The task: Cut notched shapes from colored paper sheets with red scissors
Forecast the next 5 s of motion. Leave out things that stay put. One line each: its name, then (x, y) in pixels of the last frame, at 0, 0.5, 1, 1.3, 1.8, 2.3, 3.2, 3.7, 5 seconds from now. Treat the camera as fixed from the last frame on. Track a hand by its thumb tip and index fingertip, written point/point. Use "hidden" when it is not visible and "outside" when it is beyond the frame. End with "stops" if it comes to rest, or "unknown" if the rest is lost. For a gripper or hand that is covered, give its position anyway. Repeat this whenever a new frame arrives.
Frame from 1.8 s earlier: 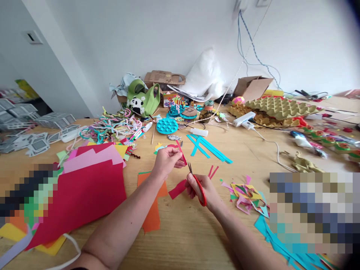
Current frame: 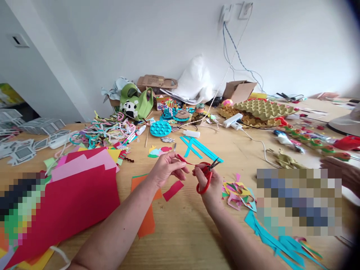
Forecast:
red-handled scissors: (206, 175) (203, 178) (204, 177) (200, 177) (190, 185) stops
narrow red paper strip: (184, 160) (180, 159) (184, 158) (182, 159) (175, 157) stops
left hand: (187, 164)/(185, 163) (180, 155)/(178, 159) (187, 160)/(186, 161) (185, 160)/(183, 161) (178, 158)/(176, 159) (179, 158)/(175, 160) (180, 157)/(176, 159) (179, 158)/(175, 159) (176, 159)/(175, 160)
right hand: (196, 168)/(196, 169) (190, 171)/(189, 177) (192, 170)/(191, 175) (188, 170)/(187, 175) (179, 175)/(180, 191) (176, 177)/(180, 192) stops

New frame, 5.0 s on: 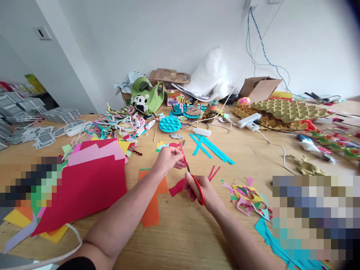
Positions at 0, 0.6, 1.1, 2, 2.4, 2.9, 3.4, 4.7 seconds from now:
left hand: (185, 155)/(184, 157) (185, 156)/(184, 158) (186, 156)/(184, 158) (187, 156)/(184, 158) (186, 156)/(184, 158) (188, 155)/(186, 156) (187, 159)/(185, 156) (190, 162)/(187, 157)

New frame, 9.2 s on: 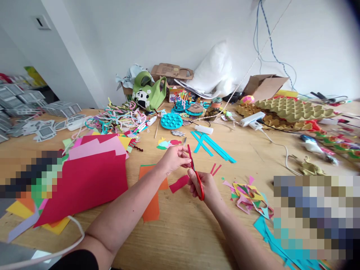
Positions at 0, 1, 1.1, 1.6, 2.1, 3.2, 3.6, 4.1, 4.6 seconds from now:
red-handled scissors: (198, 178) (197, 179) (197, 179) (198, 179) (198, 179) (217, 173) (209, 175) (229, 186) (252, 203)
narrow red paper strip: (190, 155) (191, 156) (191, 156) (191, 156) (192, 157) (189, 158) (192, 159) (192, 158) (201, 168)
left hand: (192, 161)/(191, 153) (192, 163)/(193, 155) (192, 163)/(193, 155) (193, 163)/(193, 155) (192, 163)/(192, 155) (191, 161)/(191, 153) (193, 162)/(193, 154) (193, 161)/(194, 154) (199, 169)/(200, 165)
right hand: (187, 170)/(188, 185) (186, 171)/(189, 185) (186, 171)/(189, 185) (187, 171)/(188, 185) (187, 171)/(188, 185) (207, 163)/(204, 171) (193, 169)/(194, 172) (226, 180)/(220, 175) (240, 194)/(235, 193)

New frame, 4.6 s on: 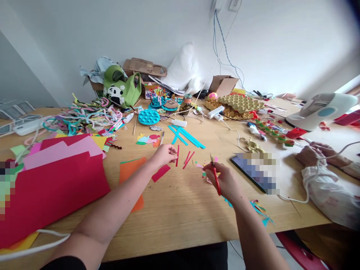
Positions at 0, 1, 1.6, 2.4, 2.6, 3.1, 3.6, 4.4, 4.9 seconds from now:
red-handled scissors: (215, 175) (201, 167) (202, 170) (202, 158) (201, 156) (202, 157) (203, 156) (211, 153) (213, 153)
narrow red paper strip: (178, 156) (189, 155) hidden hidden hidden hidden hidden (193, 149) (195, 149)
thin red paper strip: (189, 160) (195, 161) (196, 160) (195, 157) stops
left hand: (176, 158)/(177, 154) (192, 162)/(190, 165) (192, 162)/(187, 163) (182, 159)/(183, 162) (181, 159)/(183, 162) (183, 160)/(181, 161) (181, 158)/(182, 160) (185, 153)/(189, 155) (190, 146)/(190, 147)
right hand: (207, 171)/(204, 171) (199, 164)/(198, 164) (200, 168)/(195, 167) (199, 155)/(196, 154) (198, 153)/(196, 152) (199, 154)/(196, 152) (200, 153)/(197, 151) (203, 146)/(200, 150) (203, 145)/(203, 149)

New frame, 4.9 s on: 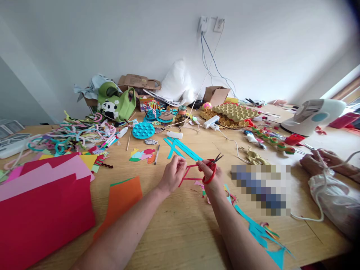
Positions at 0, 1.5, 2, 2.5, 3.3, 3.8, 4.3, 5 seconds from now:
red-handled scissors: (211, 169) (209, 169) (209, 169) (197, 175) (196, 176) (191, 179) (187, 182) (187, 183)
narrow red paper strip: (191, 166) (192, 167) (187, 172) (182, 157) (184, 160) (175, 151) stops
left hand: (186, 163)/(186, 163) (189, 172)/(190, 172) (190, 172)/(190, 174) (184, 162)/(183, 160) (185, 165)/(184, 165) (179, 157)/(177, 156) stops
right hand: (199, 161)/(200, 165) (197, 162)/(199, 167) (197, 162)/(199, 166) (185, 168)/(188, 171) (182, 170)/(187, 172) (184, 168)/(179, 180) (176, 173)/(177, 185) (177, 171)/(177, 185)

